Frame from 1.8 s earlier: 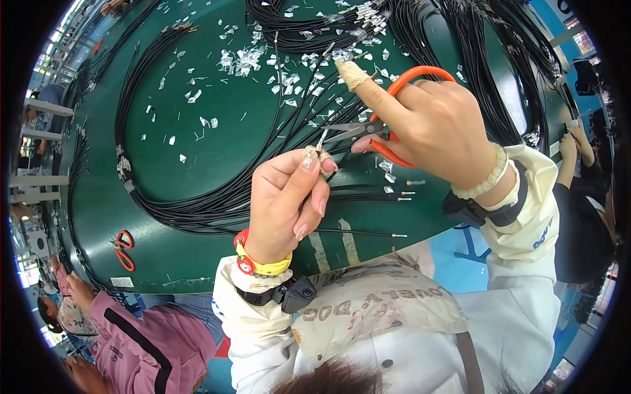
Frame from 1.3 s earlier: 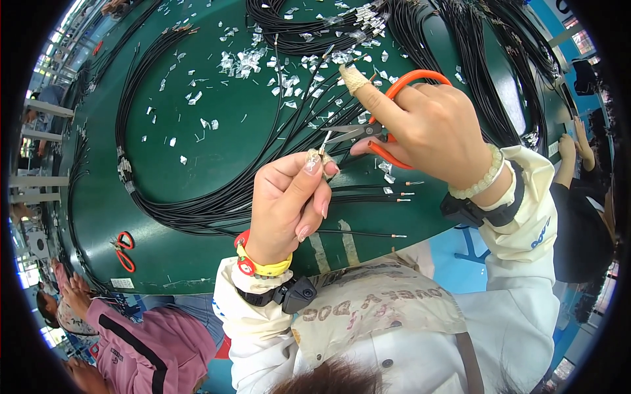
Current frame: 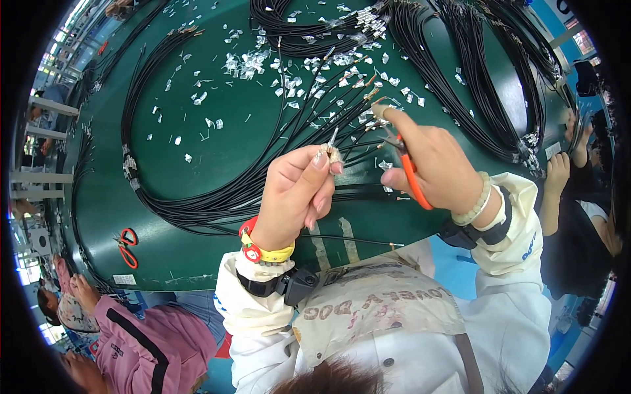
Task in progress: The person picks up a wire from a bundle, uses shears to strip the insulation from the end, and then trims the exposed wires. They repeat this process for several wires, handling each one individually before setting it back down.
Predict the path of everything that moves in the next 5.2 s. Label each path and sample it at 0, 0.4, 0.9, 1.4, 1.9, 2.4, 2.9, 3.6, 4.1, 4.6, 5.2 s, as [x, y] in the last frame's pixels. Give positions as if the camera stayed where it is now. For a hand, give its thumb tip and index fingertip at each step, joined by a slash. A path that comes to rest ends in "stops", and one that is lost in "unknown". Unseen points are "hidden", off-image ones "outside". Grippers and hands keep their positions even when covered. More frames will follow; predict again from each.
orange-handled shears: [404, 156] [379, 168] [385, 164] [385, 142] [377, 185] [377, 167] [397, 182] [355, 164] [364, 156] [365, 148] [358, 163]
black cable with stripped end: [329, 146] [338, 156] [331, 153] [333, 150] [354, 169] [361, 176] [370, 176] [316, 156] [313, 164] [314, 155] [331, 163]
left hand: [323, 152]/[341, 171] [330, 162]/[346, 177] [327, 161]/[342, 163] [328, 158]/[345, 168] [354, 172]/[361, 170] [360, 180]/[366, 183] [367, 174]/[368, 192] [302, 164]/[328, 175] [301, 171]/[325, 182] [304, 166]/[327, 177] [331, 169]/[343, 173]
right hand: [375, 184]/[380, 115] [359, 200]/[373, 136] [367, 197]/[365, 136] [380, 141]/[362, 93] [387, 177]/[358, 145] [384, 173]/[383, 169] [396, 191]/[399, 192] [344, 221]/[376, 158] [356, 211]/[370, 161] [368, 164]/[365, 105] [370, 178]/[370, 138]

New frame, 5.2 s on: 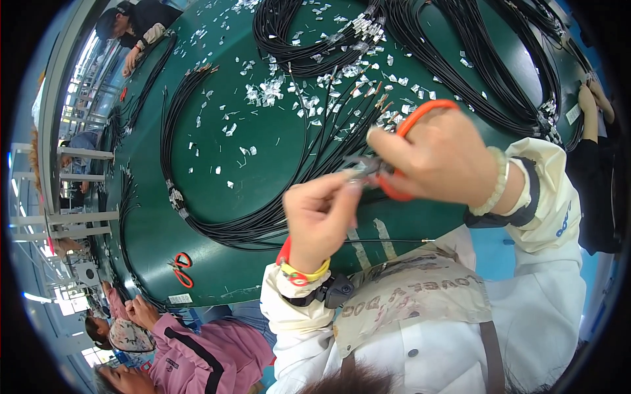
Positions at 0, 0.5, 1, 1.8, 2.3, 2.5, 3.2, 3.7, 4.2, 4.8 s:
orange-handled shears: [382, 167] [389, 158] [409, 160] [412, 112] [431, 139] [426, 143] [436, 132] [441, 143] [443, 130] [430, 184]
black cable with stripped end: [357, 172] [365, 169] [384, 195] [372, 149] [374, 148] [380, 155] [397, 170] [404, 172] [410, 167] [378, 149]
left hand: [357, 178]/[369, 179] [366, 175]/[369, 172] [365, 196]/[372, 195] [383, 164]/[380, 166] [373, 158]/[379, 157] [378, 162]/[380, 163] [387, 173]/[383, 172] [387, 176]/[387, 176] [413, 167]/[407, 166] [373, 150]/[375, 151]
right hand: [396, 180]/[388, 143] [387, 162]/[391, 146] [389, 202]/[396, 184] [397, 125]/[417, 115] [396, 141]/[430, 134] [390, 153]/[423, 137] [403, 151]/[429, 130] [411, 167]/[435, 142] [407, 148]/[434, 129] [444, 156]/[417, 209]

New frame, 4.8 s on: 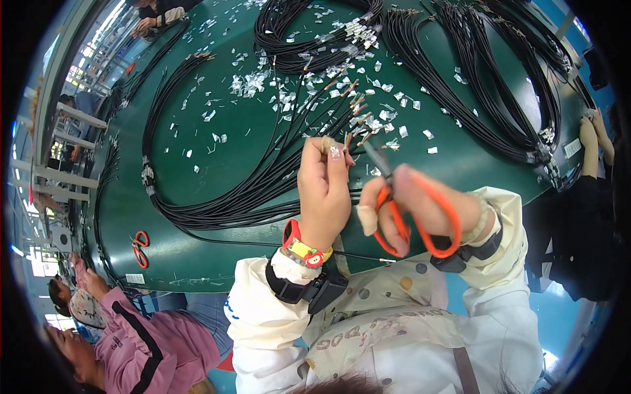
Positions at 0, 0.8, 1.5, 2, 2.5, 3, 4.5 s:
orange-handled shears: [391, 187] [381, 183] [373, 189] [377, 185] [379, 180] [378, 176] [465, 107]
left hand: [338, 148]/[342, 151] [346, 157]/[346, 159] [344, 156]/[346, 160] [348, 156]/[347, 162] [347, 155]/[346, 158] [340, 158]/[344, 160] [282, 133]/[285, 122]
right hand: [409, 152]/[375, 218] [374, 163]/[370, 226] [369, 173]/[364, 215] [391, 147]/[365, 217] [398, 134]/[357, 211] [399, 132]/[359, 220] [513, 90]/[438, 96]

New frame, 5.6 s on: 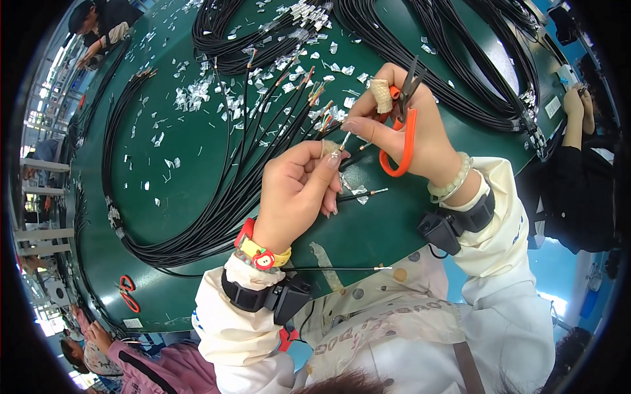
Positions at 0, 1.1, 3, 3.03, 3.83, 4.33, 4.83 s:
orange-handled shears: [403, 106] [402, 127] [410, 128] [410, 128] [402, 128] [399, 121] [396, 121]
black cable with foil-wrapped end: [341, 148] [334, 149] [332, 152] [331, 153] [332, 157] [328, 149] [322, 149]
left hand: [338, 160]/[344, 161] [333, 154]/[336, 151] [315, 156]/[339, 172] [316, 156]/[340, 173] [332, 167]/[323, 154] [330, 165]/[327, 156] [315, 149]/[327, 164]
right hand: [351, 126]/[384, 104] [343, 147]/[376, 122] [345, 144]/[376, 113] [346, 146]/[377, 115] [343, 156]/[378, 123] [345, 142]/[381, 116] [347, 136]/[370, 110]

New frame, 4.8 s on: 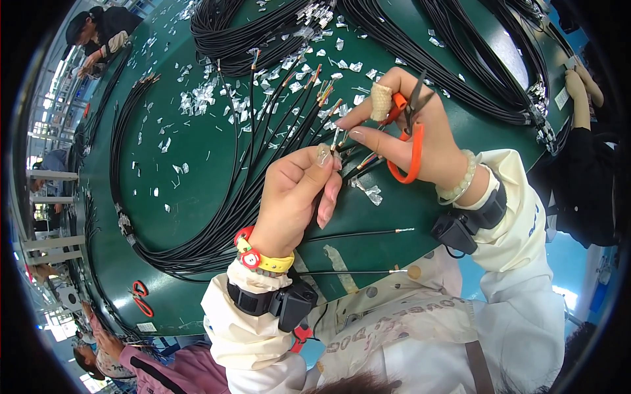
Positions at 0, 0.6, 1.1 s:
black cable with foil-wrapped end: [332, 149] [333, 158] [331, 163]
left hand: [326, 149]/[338, 164] [320, 157]/[333, 180] [318, 163]/[333, 186]
right hand: [358, 135]/[381, 107] [356, 144]/[384, 117] [354, 150]/[384, 116]

